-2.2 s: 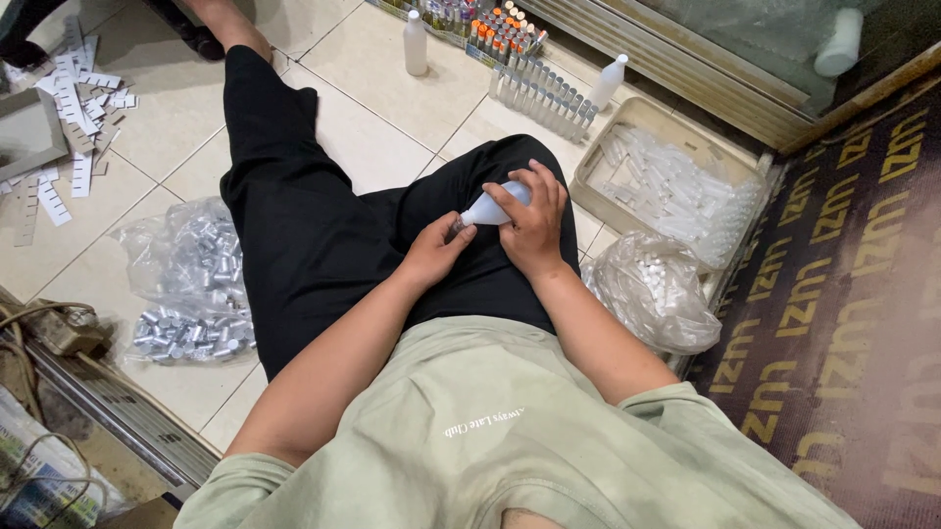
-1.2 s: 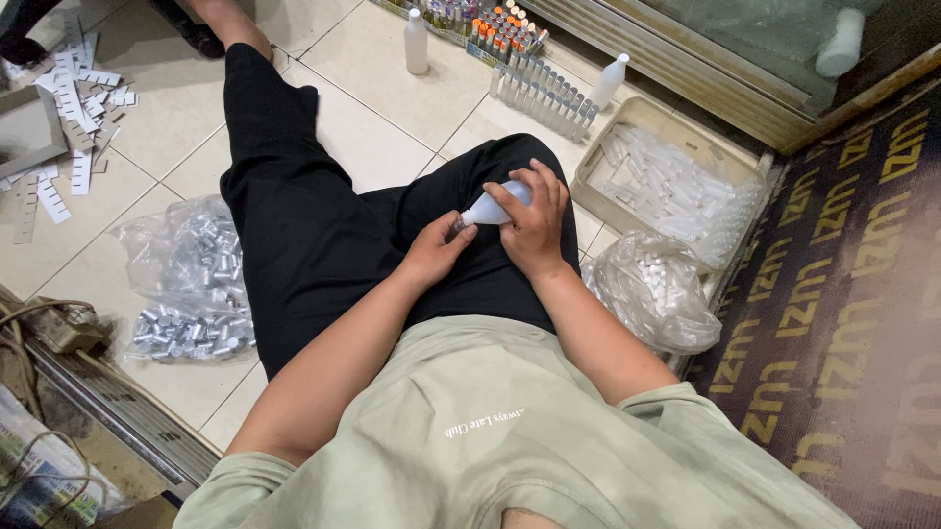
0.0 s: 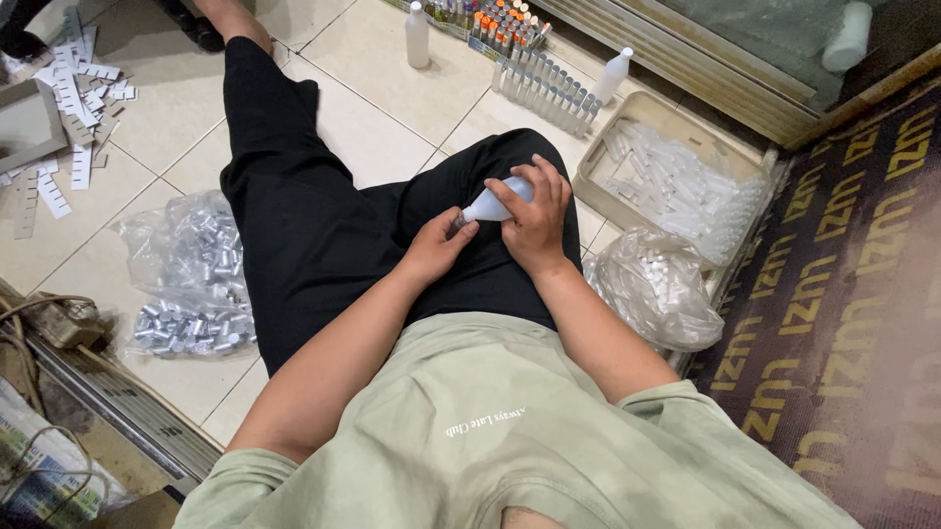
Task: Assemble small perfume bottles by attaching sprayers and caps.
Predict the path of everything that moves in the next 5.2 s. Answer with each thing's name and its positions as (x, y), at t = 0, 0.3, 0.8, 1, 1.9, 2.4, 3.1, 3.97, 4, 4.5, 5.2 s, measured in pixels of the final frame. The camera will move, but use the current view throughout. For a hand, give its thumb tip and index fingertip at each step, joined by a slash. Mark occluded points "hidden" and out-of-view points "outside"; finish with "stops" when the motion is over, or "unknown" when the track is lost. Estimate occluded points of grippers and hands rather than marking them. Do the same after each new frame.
small glass perfume vial: (456, 225) (457, 225) (457, 225) (457, 224) (453, 222) (445, 217) (445, 200) (475, 190) stops
left hand: (474, 222)/(464, 235) (474, 222)/(464, 237) (474, 222)/(464, 236) (474, 221)/(464, 236) (473, 215)/(469, 229) (469, 215)/(460, 223) (465, 202)/(456, 204) (488, 203)/(459, 193) (489, 203)/(459, 192) (484, 204)/(456, 193) (476, 205)/(454, 190)
right hand: (519, 200)/(488, 182) (520, 200)/(489, 183) (519, 200)/(488, 183) (521, 200)/(488, 184) (494, 208)/(488, 175) (490, 212)/(497, 171) (479, 231)/(484, 190) stops

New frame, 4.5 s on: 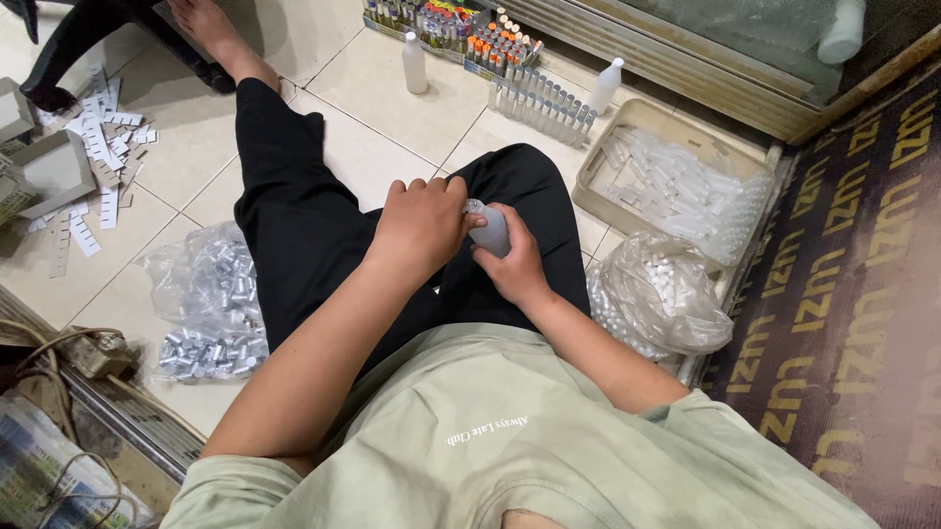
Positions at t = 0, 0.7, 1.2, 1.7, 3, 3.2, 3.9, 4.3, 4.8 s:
translucent plastic squeeze bottle: (490, 229) (489, 231) (490, 228) (546, 185) (592, 219) stops
small glass perfume vial: (470, 207) (470, 210) (466, 205) (411, 219) (395, 220) (394, 223) (402, 223) (425, 228) (441, 232)
left hand: (477, 218)/(450, 209) (471, 219)/(449, 207) (482, 218)/(458, 218) (434, 211)/(430, 223) (413, 208)/(412, 231) (415, 209)/(415, 231) (421, 209)/(422, 233) (441, 225)/(441, 234) (439, 220)/(451, 235)
right hand: (474, 248)/(485, 210) (472, 250)/(484, 212) (472, 247)/(484, 209) (524, 191)/(566, 165) (655, 278)/(663, 274) (650, 279)/(655, 275) (655, 269)/(660, 272) (541, 189)/(535, 189) (447, 215)/(442, 215)

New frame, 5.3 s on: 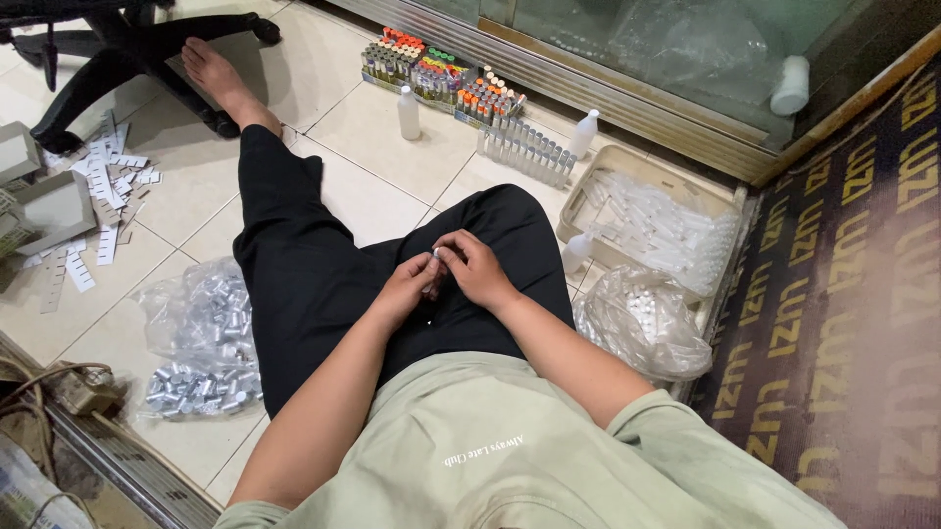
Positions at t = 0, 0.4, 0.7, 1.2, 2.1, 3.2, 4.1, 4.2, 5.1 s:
left hand: (438, 258)/(444, 272) (438, 260)/(443, 274) (442, 265)/(444, 279) (442, 271)/(442, 283) (447, 274)/(451, 280) (430, 259)/(442, 264) (425, 255)/(437, 261) (420, 250)/(431, 258) (426, 256)/(437, 262)
right hand: (440, 247)/(434, 246) (435, 252)/(431, 250) (433, 253)/(438, 256) (429, 258)/(438, 267) (440, 261)/(439, 261) (450, 269)/(432, 243) stops

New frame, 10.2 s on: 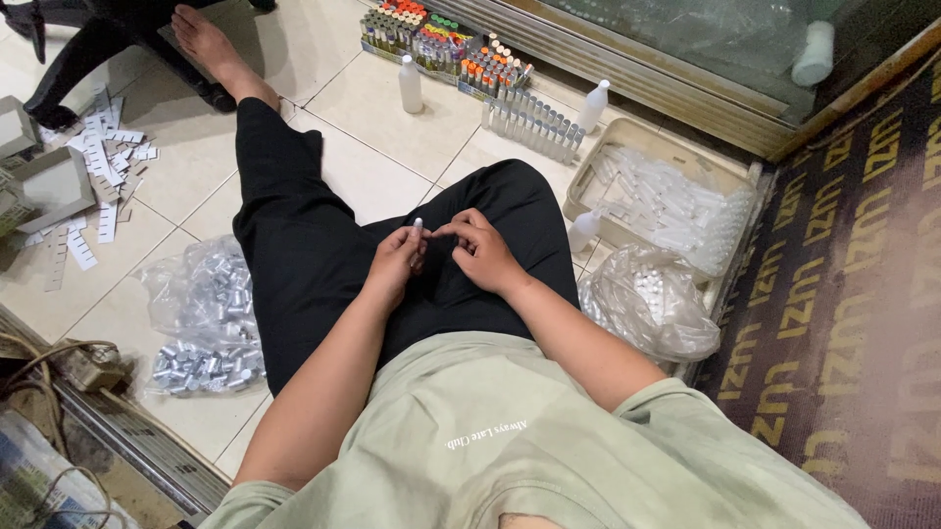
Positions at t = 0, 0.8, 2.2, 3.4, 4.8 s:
small glass perfume vial: (415, 237) (442, 250) (499, 224) (496, 224) (472, 224)
small white sprayer insert: (418, 222) (459, 229) (502, 213) (498, 215) (472, 215)
silver metal cap: hidden hidden hidden (241, 312) (281, 210)
left hand: (416, 226)/(431, 233) (410, 223)/(426, 232) (233, 350)/(236, 359) (257, 311)/(247, 307) (290, 207)/(282, 201)
right hand: (460, 249)/(438, 230) (451, 228)/(451, 234) (478, 214)/(481, 232) (473, 219)/(473, 229) (468, 222)/(459, 221)

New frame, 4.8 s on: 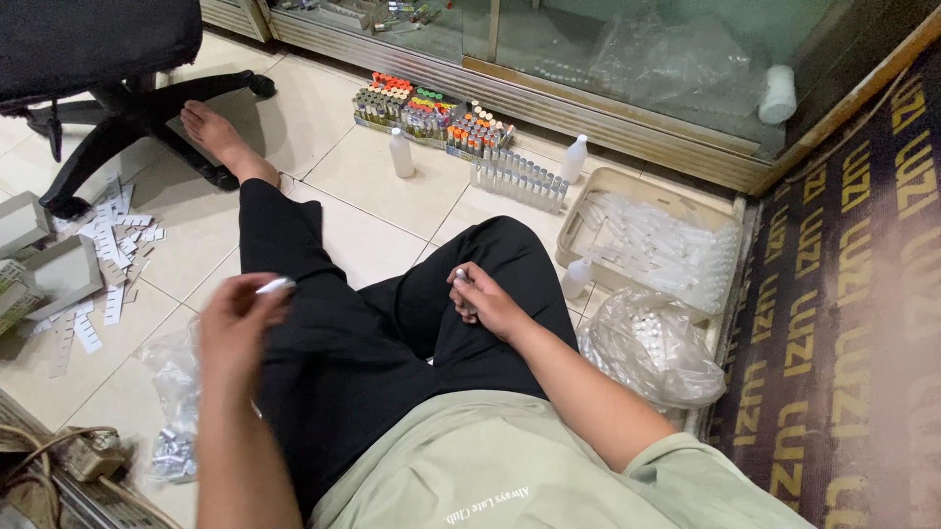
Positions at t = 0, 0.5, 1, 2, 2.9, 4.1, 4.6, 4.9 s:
small glass perfume vial: (460, 282) (433, 315) (417, 330) (418, 331) (416, 328) (414, 321) stops
small white sprayer insert: (460, 273) (436, 308) (422, 311) (428, 311) (427, 308) hidden hidden hidden
silver metal cap: (273, 287) (401, 299) (434, 303) hidden (446, 286) (428, 311) stops
left hand: (281, 284)/(274, 278) (389, 294)/(414, 298) (412, 302)/(430, 310) (418, 296)/(434, 318) (412, 297)/(435, 316) (434, 319)/(428, 306) stops
right hand: (456, 280)/(448, 279) (427, 319)/(423, 307) (426, 308)/(425, 292) (434, 305)/(425, 303) (439, 289)/(448, 280) (433, 302)/(440, 310) (430, 306)/(432, 302) (430, 304)/(439, 308)

